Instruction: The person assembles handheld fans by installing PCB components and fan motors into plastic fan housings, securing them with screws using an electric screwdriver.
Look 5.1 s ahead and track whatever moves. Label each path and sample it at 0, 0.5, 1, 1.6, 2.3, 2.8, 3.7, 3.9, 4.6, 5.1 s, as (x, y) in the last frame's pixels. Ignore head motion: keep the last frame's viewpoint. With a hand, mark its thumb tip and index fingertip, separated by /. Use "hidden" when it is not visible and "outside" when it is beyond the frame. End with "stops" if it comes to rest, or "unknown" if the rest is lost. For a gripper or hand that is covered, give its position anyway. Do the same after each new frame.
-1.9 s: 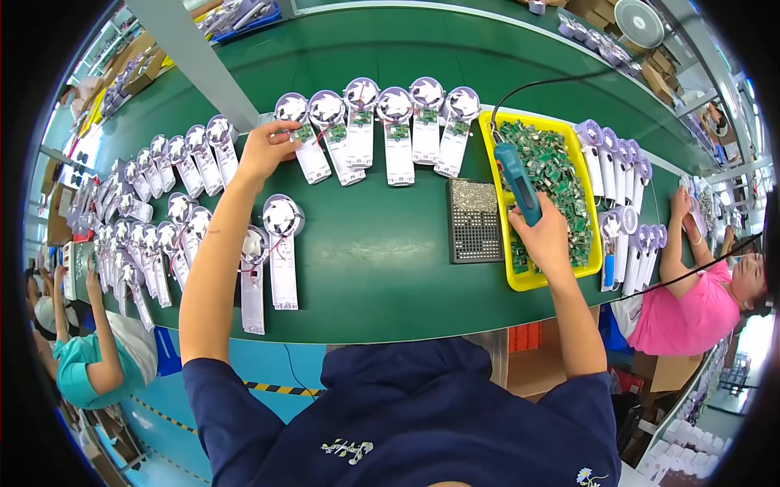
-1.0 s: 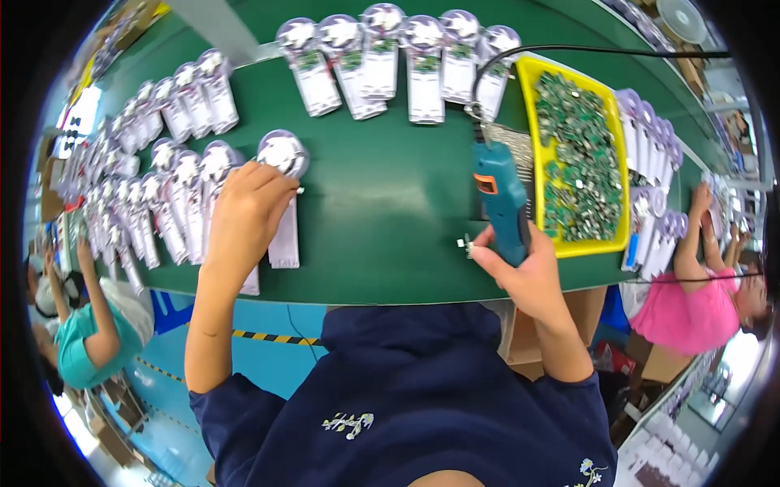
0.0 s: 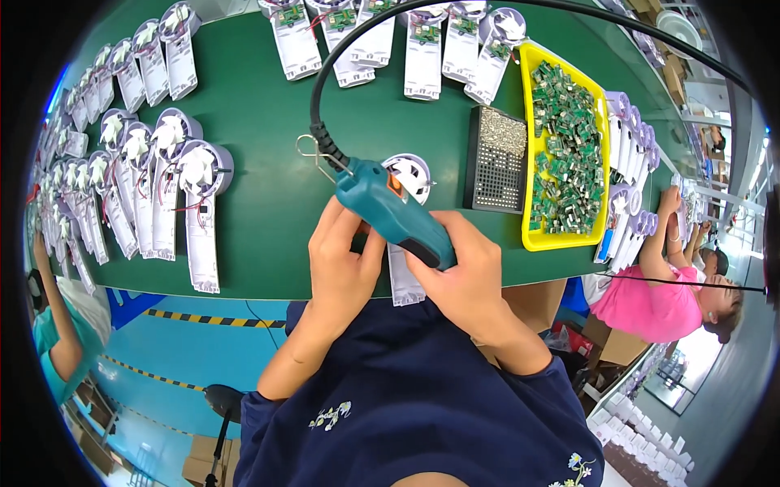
teal electric screwdriver: (395, 214) (470, 181) (439, 178) (428, 180) (419, 178) (648, 200) (627, 178) (620, 180) (606, 248) (594, 254)
lilac handheld fan housing: (406, 219) (401, 226) (399, 225) (397, 225) (392, 226) (428, 196) (435, 192) (435, 193) (439, 192) (443, 193)
small green circuit board: (414, 234) (404, 231) (400, 229) (398, 229) (389, 230) (429, 199) (436, 196) (436, 197) (443, 194) (445, 196)
left hand: (379, 221)/(377, 201) (382, 215)/(383, 205) (384, 221)/(385, 209) (383, 223)/(381, 211) (390, 244)/(391, 216) (426, 212)/(426, 188) (437, 208)/(435, 185) (435, 207)/(432, 185) (441, 207)/(442, 183) (431, 206)/(441, 183)
right hand: (410, 246)/(425, 218) (434, 226)/(454, 205) (407, 230)/(427, 219) (405, 229)/(424, 214) (403, 226)/(422, 211) (656, 257)/(630, 156) (624, 237)/(582, 132) (621, 243)/(582, 134) (616, 300)/(572, 203) (602, 310)/(560, 197)

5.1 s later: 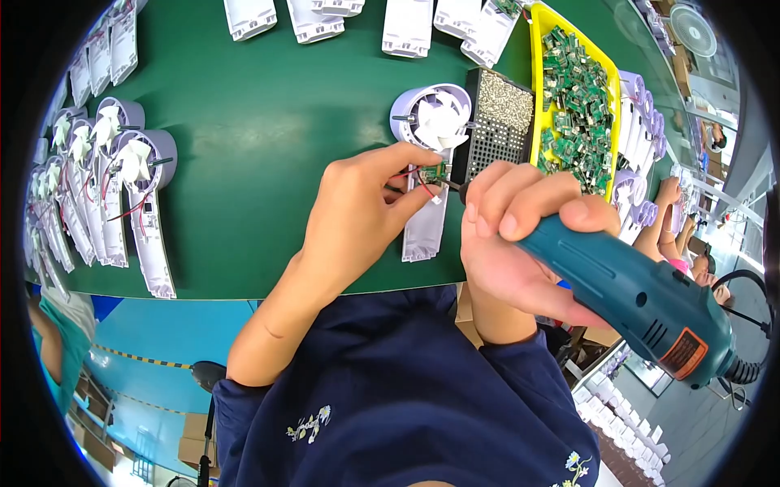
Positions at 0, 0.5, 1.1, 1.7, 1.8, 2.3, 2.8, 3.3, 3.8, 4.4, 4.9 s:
teal electric screwdriver: (615, 286) (618, 288) (635, 251) (629, 229) (630, 231) (624, 219) (625, 219) (620, 201) (615, 188) (624, 205) (632, 250)
left hand: (414, 186)/(427, 158) (415, 185)/(427, 159) (431, 188)/(430, 156) (432, 188)/(430, 155) (432, 189)/(430, 156) (431, 187)/(430, 157) (430, 186)/(429, 155) (424, 188)/(428, 162) (423, 178)/(430, 159) (424, 178)/(429, 161) (423, 190)/(433, 160)
right hand: (609, 343)/(590, 212) (620, 343)/(593, 223) (640, 309)/(616, 192) (638, 289)/(626, 178) (640, 289)/(626, 179) (640, 278)/(631, 169) (644, 277)/(637, 169) (646, 249)/(636, 166) (641, 238)/(628, 150) (645, 257)/(630, 154) (638, 308)/(633, 197)

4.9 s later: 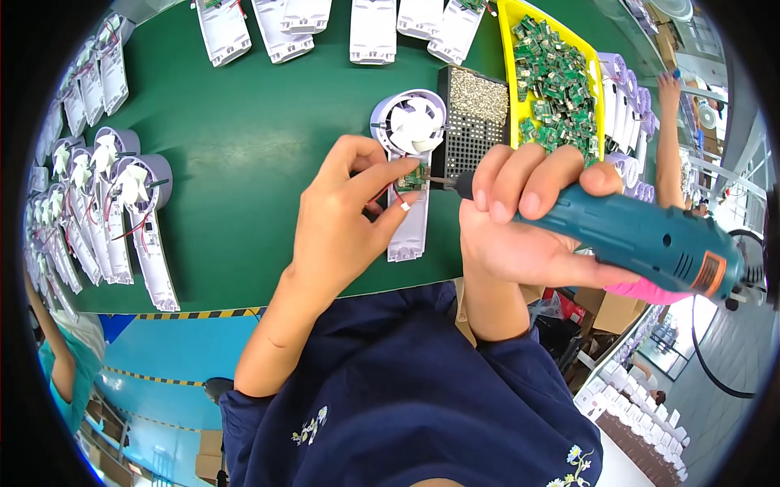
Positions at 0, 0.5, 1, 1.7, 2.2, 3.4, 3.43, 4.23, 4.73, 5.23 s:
teal electric screwdriver: (615, 229) (600, 253) (590, 271) (499, 161) (483, 168) (449, 161) (450, 163) (437, 217) stops
lilac handheld fan housing: (408, 173) (411, 172) (410, 173) (415, 185) (412, 196) (387, 195) (386, 197) (379, 245) stops
small green circuit board: (413, 178) (414, 175) (414, 176) (421, 194) (416, 203) (388, 199) (388, 199) (380, 250) stops
left hand: (406, 192)/(411, 162) (406, 192)/(411, 159) (405, 190)/(410, 158) (412, 214)/(419, 174) (403, 220)/(411, 185) (387, 212)/(388, 178) (385, 215)/(386, 182) (362, 268)/(372, 240) (369, 267)/(374, 238) (370, 264)/(375, 233)
right hand: (632, 290)/(606, 173) (615, 314)/(573, 196) (590, 292)/(530, 215) (441, 209)/(445, 179) (428, 213)/(432, 195) (405, 207)/(409, 198) (403, 211)/(407, 202) (397, 264)/(391, 250) (398, 263)/(389, 250) (398, 262)/(392, 238)

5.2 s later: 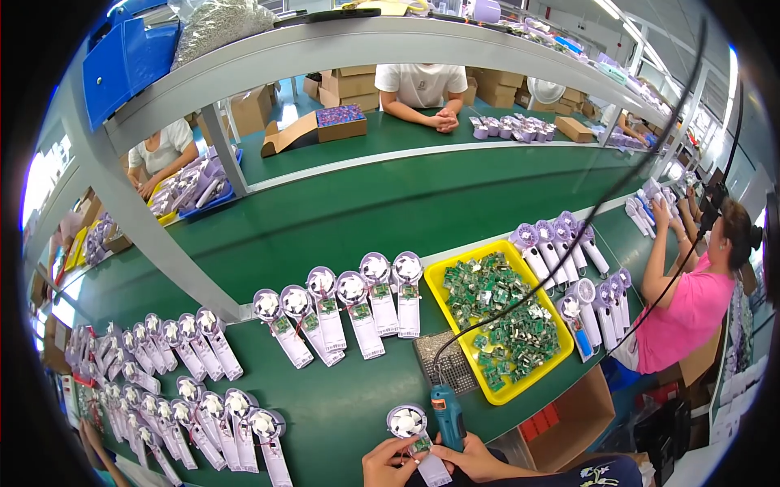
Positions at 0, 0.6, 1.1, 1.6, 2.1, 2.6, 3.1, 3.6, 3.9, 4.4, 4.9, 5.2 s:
teal electric screwdriver: (448, 416) (482, 380) (485, 416) (487, 418) (490, 419) (487, 422) (479, 424) (483, 422) (481, 422) (474, 427) (457, 398) (444, 398)
lilac handheld fan housing: (419, 443) (400, 420) (405, 414) (406, 415) (407, 415) (407, 415) (405, 415) (406, 415) (406, 414) (406, 416) (407, 419) (412, 422)
small green circuit board: (420, 446) (402, 423) (407, 415) (409, 415) (410, 416) (409, 417) (407, 416) (407, 417) (408, 415) (408, 417) (407, 422) (414, 425)
left hand: (419, 457)/(415, 439) (404, 433)/(395, 419) (410, 423)/(403, 407) (413, 423)/(404, 407) (410, 424)/(404, 409) (411, 424)/(404, 408) (410, 423)/(402, 407) (410, 423)/(403, 407) (412, 423)/(403, 407) (413, 424)/(403, 408) (414, 429)/(404, 414) (417, 434)/(406, 417)
right hand: (432, 450)/(431, 440) (497, 394)/(456, 392) (502, 459)/(471, 392) (501, 462)/(503, 380) (510, 458)/(509, 381) (500, 460)/(502, 384) (491, 457)/(491, 392) (504, 425)/(460, 412) (490, 457)/(490, 383) (445, 451)/(488, 394) (441, 419)/(448, 384) (427, 429)/(429, 396)

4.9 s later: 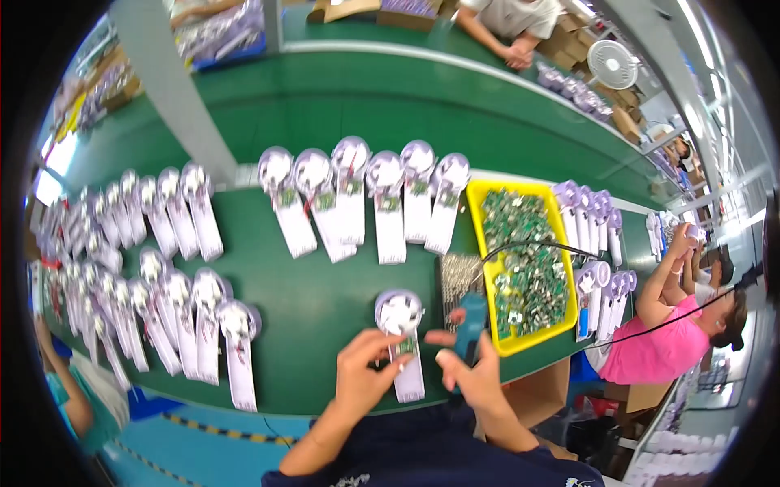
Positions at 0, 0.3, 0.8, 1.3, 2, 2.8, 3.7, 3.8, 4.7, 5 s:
teal electric screwdriver: (467, 335) (449, 330) (426, 331) (427, 327) (432, 327) (430, 336) (522, 385) (534, 379) (514, 374) (511, 370)
left hand: (407, 357)/(403, 337) (409, 364)/(405, 341) (393, 360)/(386, 343) (391, 356)/(386, 339) (383, 345)/(386, 335) (377, 349)/(377, 339) (398, 348)/(390, 329) stops
right hand: (444, 354)/(459, 314) (422, 361)/(431, 321) (408, 359)/(407, 322) (408, 352)/(406, 315) (408, 350)/(412, 314) (405, 359)/(410, 320) (516, 442)/(550, 347) (535, 432)/(568, 336) (491, 429)/(535, 335) (484, 420)/(540, 323)

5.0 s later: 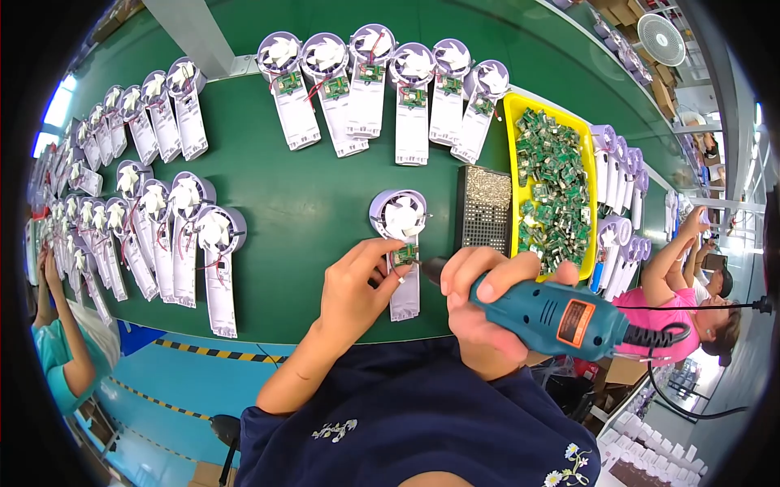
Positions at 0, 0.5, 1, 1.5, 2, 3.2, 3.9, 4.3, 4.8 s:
teal electric screwdriver: (542, 315) (535, 324) (533, 332) (538, 315) (502, 268) (496, 261) (482, 260) (494, 285) (539, 324)
lilac handheld fan housing: (402, 253) (402, 253) (401, 255) (399, 254) (388, 249) (389, 250) (374, 242) (380, 256) (399, 257)
small green circuit board: (405, 256) (405, 256) (405, 257) (400, 257) (387, 252) (388, 254) hidden hidden (402, 261)
left hand: (404, 267)/(398, 244) (404, 266)/(397, 244) (402, 269)/(398, 246) (393, 269)/(393, 247) (383, 263)/(385, 241) (382, 255)/(385, 238) (368, 251)/(366, 234) (371, 262)/(373, 247) (391, 270)/(398, 249)
right hand: (501, 370)/(583, 266) (494, 369)/(580, 276) (497, 388)/(575, 292) (490, 360)/(565, 269) (459, 308)/(497, 219) (458, 306)/(489, 213) (444, 303)/(480, 204) (453, 329)/(492, 234) (515, 336)/(547, 284)

